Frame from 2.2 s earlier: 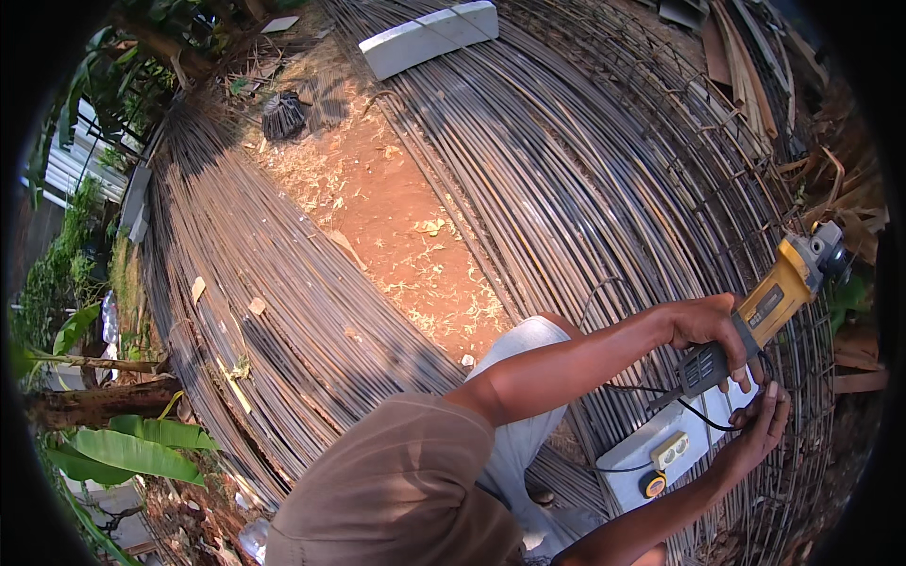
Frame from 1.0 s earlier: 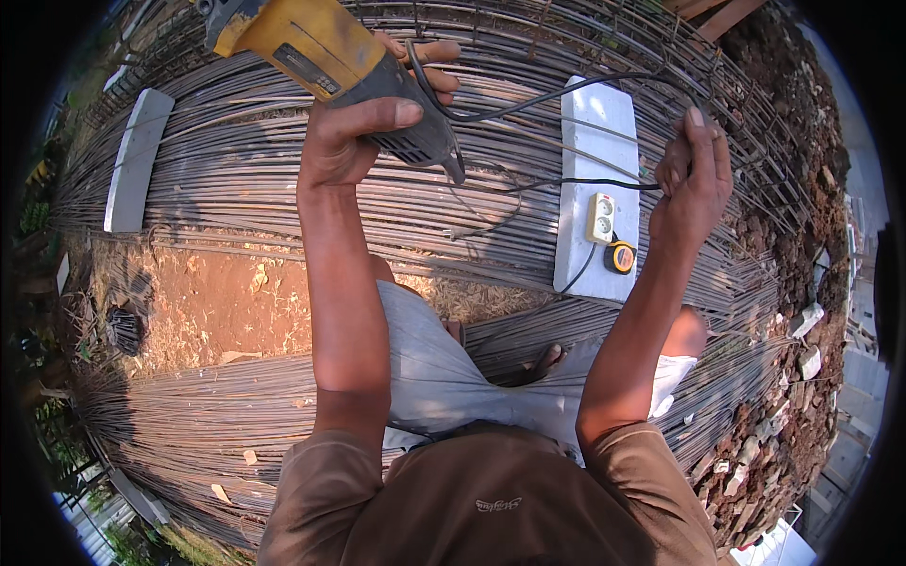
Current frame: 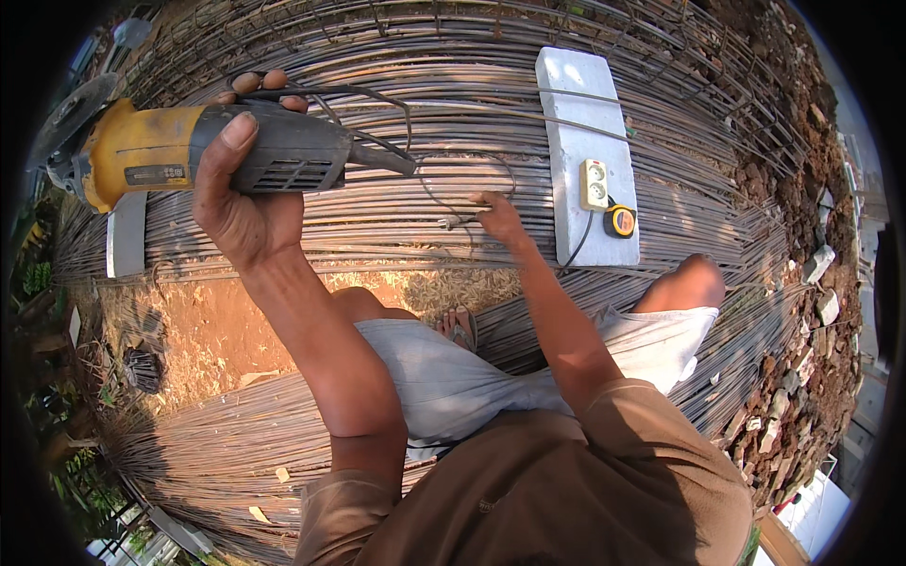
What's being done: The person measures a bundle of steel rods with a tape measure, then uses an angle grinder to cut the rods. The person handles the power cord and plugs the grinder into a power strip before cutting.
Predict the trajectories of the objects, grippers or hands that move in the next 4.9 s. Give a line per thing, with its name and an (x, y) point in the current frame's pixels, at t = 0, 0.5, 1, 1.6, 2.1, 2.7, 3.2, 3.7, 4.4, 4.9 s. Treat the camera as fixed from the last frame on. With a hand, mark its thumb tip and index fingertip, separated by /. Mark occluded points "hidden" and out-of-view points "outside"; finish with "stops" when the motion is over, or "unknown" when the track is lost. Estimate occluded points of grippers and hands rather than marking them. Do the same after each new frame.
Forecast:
yellow and grey angle grinder: (191, 149) (222, 130) (245, 102) (263, 87) (294, 73) (309, 61) (310, 59) (421, 62) (711, 221) (692, 236)
black power cord with plug: (406, 120) (407, 139) (468, 218) (469, 210) (473, 219) (475, 219) (468, 215) (504, 216) (523, 233) (531, 248)
left hand: (240, 131)/(226, 95) (267, 111)/(258, 86) (294, 78)/(279, 67) (317, 69)/(306, 60) (340, 56)/(334, 53) (357, 51)/(351, 47) (365, 53)/(349, 48) (435, 133)/(412, 100) (520, 196)/(510, 193) (531, 118)/(531, 67)
right hand: (477, 210)/(474, 197) (475, 224)/(476, 215) (616, 197)/(624, 197) (599, 189)/(606, 184) (597, 193)/(607, 190) (593, 190)/(607, 189) (588, 190)/(599, 181) (544, 155)/(546, 142) (716, 205)/(704, 202) (692, 219)/(684, 219)

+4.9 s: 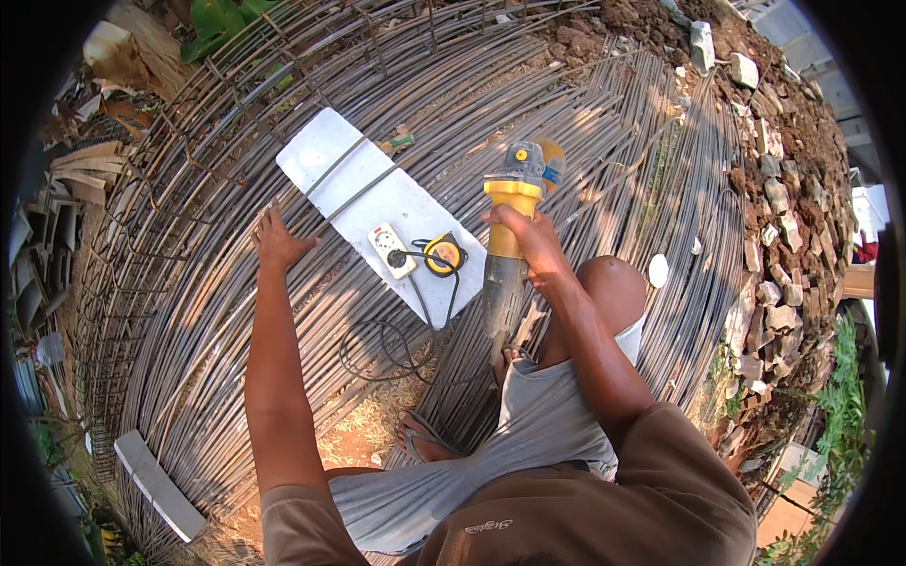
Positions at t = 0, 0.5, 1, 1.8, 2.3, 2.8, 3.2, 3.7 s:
yellow and grey angle grinder: (511, 226) (522, 228) (503, 232) (506, 228) (530, 219) (527, 221) (514, 222) (514, 217)
long steel rod: (361, 192) (361, 192) (361, 192) (361, 192) (361, 192) (361, 192) (361, 192) (386, 209)
left hand: (313, 238)/(275, 197) (324, 245)/(305, 231) (332, 241)/(305, 236) (330, 243)/(310, 230) (325, 251)/(318, 232) (299, 236)/(293, 227) (324, 246)/(308, 230) (325, 269)/(313, 255)
right hand: (490, 215)/(491, 213) (494, 229)/(495, 219) (475, 233)/(475, 220) (485, 227)/(493, 219) (511, 198)/(519, 198) (505, 219)/(513, 205) (486, 223)/(495, 209) (490, 219)/(501, 204)

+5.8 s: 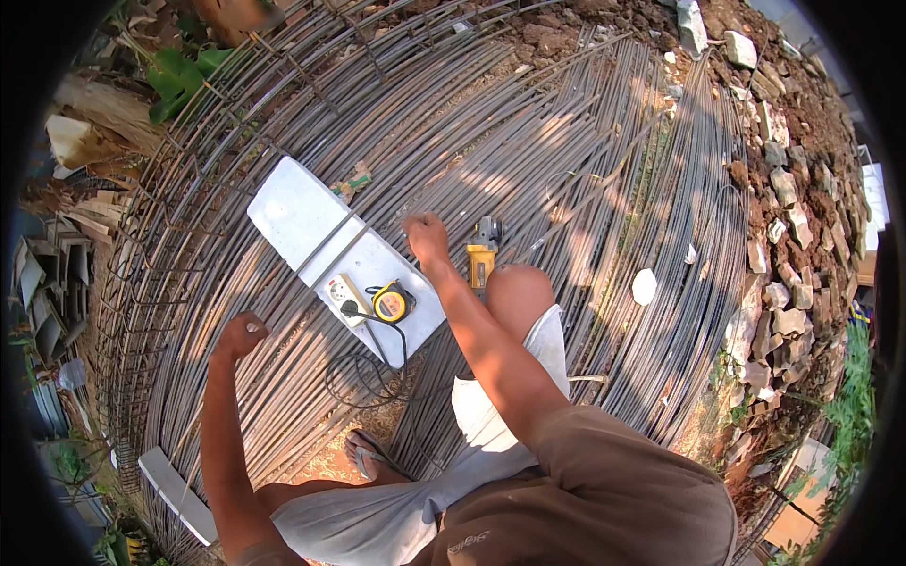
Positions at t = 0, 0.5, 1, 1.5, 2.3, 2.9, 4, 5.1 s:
yellow and black tape measure: (392, 303) (392, 303) (392, 303) (392, 303) (392, 303) (392, 303) (394, 299) (362, 268)
long steel rod: (324, 242) (324, 242) (324, 242) (324, 242) (302, 235) (294, 221) (283, 223) (283, 223)
long steel rod: (338, 256) (358, 251) (354, 251) (357, 253) (359, 264) (353, 263) (342, 260) (342, 260)
left hand: (270, 333)/(263, 326) (267, 350)/(255, 340) (261, 366)/(243, 352) (256, 374)/(240, 353) (228, 351)/(226, 344) (224, 335)/(224, 328) (269, 372)/(264, 374) (260, 357)/(258, 349)
right hand: (408, 220)/(410, 221) (424, 195)/(426, 199) (385, 193)/(400, 197) (384, 204)/(390, 209) (399, 207)/(403, 216) (388, 214)/(394, 219) (386, 286)/(428, 272) (359, 267)/(384, 244)

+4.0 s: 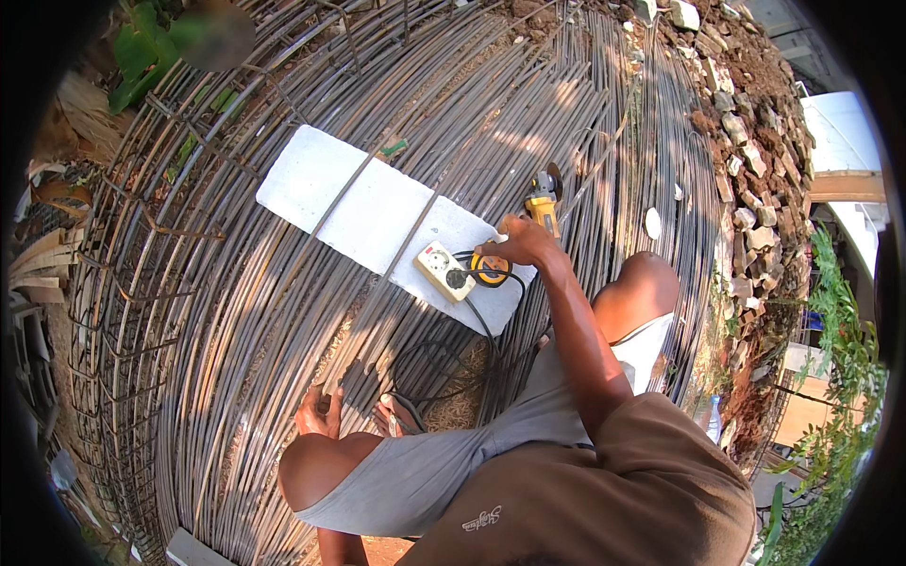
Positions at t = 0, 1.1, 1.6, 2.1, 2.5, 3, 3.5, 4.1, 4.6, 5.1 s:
yellow and black tape measure: (491, 266) (524, 219) (379, 237) (327, 333) (289, 415) (317, 365) (264, 433) (277, 431) (303, 395) (307, 403)
left hand: (337, 391)/(327, 396) (333, 373)/(322, 365) (422, 276)/(394, 173) (354, 353)/(345, 305) (284, 396)/(279, 389) (331, 323)/(332, 334) (279, 394)/(288, 401) (288, 393)/(303, 404) (316, 359)/(334, 371) (319, 367)/(340, 377)
right hand: (480, 253)/(510, 235) (514, 219)/(525, 196) (417, 236)/(405, 201) (450, 259)/(454, 250) (646, 136)/(644, 128) (408, 224)/(385, 232) (583, 130)/(566, 125) (536, 111)/(522, 107) (488, 131)/(477, 139) (492, 118)/(484, 122)

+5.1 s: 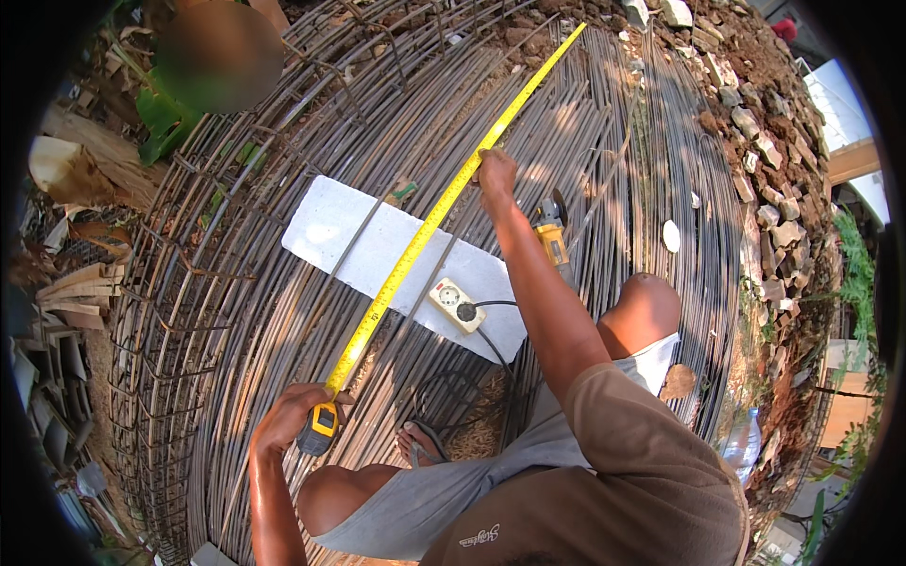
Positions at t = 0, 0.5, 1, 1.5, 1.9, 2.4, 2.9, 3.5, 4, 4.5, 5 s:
yellow and grey angle grinder: (553, 241) (553, 241) (553, 241) (540, 251) (593, 264) hidden hidden hidden hidden hidden hidden
black power cord with plug: (460, 396) (460, 396) (460, 396) (460, 396) (460, 396) outside outside outside hidden outside outside
yellow and black tape measure: (320, 426) (326, 422) (336, 453) (321, 497) (305, 543) outside hidden hidden hidden hidden outside
left hand: (327, 392)/(347, 402) (336, 387)/(355, 399) (340, 428)/(353, 434) (323, 468)/(330, 473) (306, 517)/(315, 519) outside unknown
right hand: (480, 151)/(474, 156) (487, 156)/(482, 159) (550, 195)/(568, 201) (547, 254)/(557, 247) (626, 252)/(620, 248) outside unknown

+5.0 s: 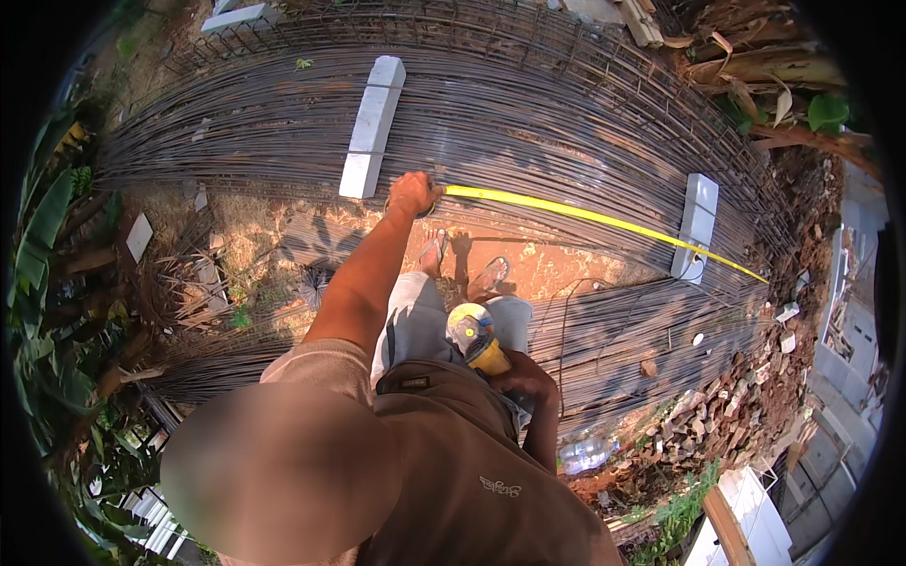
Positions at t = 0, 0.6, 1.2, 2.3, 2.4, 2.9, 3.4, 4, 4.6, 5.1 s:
yellow and grey angle grinder: (484, 351) (542, 237) (506, 213) (509, 211) (510, 210) (517, 196) (519, 193) (518, 193) (531, 194) (538, 203)
black power cord with plug: (565, 318) (512, 263) (479, 240) (468, 250) (467, 250) (462, 240) (464, 239) (463, 241) (469, 235) (472, 234)
yellow and black tape measure: (423, 202) (421, 176) (417, 166) (418, 167) (418, 167) (417, 170) (441, 172) (454, 174) (444, 174) (441, 169)
left hand: (443, 190)/(428, 184) (433, 169)/(424, 163) (433, 161)/(428, 153) (433, 162)/(429, 152) (433, 163)/(429, 152) (431, 165)/(428, 150) (463, 168)/(454, 157) (473, 165)/(461, 159) (463, 160)/(454, 159) (463, 156)/(455, 158)
right hand: (493, 386)/(487, 358) (537, 255)/(547, 243) (495, 224)/(505, 213) (500, 210)/(503, 203) (504, 209)/(508, 198) (513, 189)/(517, 182) (512, 186)/(517, 183) (511, 187)/(515, 183) (520, 190)/(529, 182) (529, 198)/(538, 190)

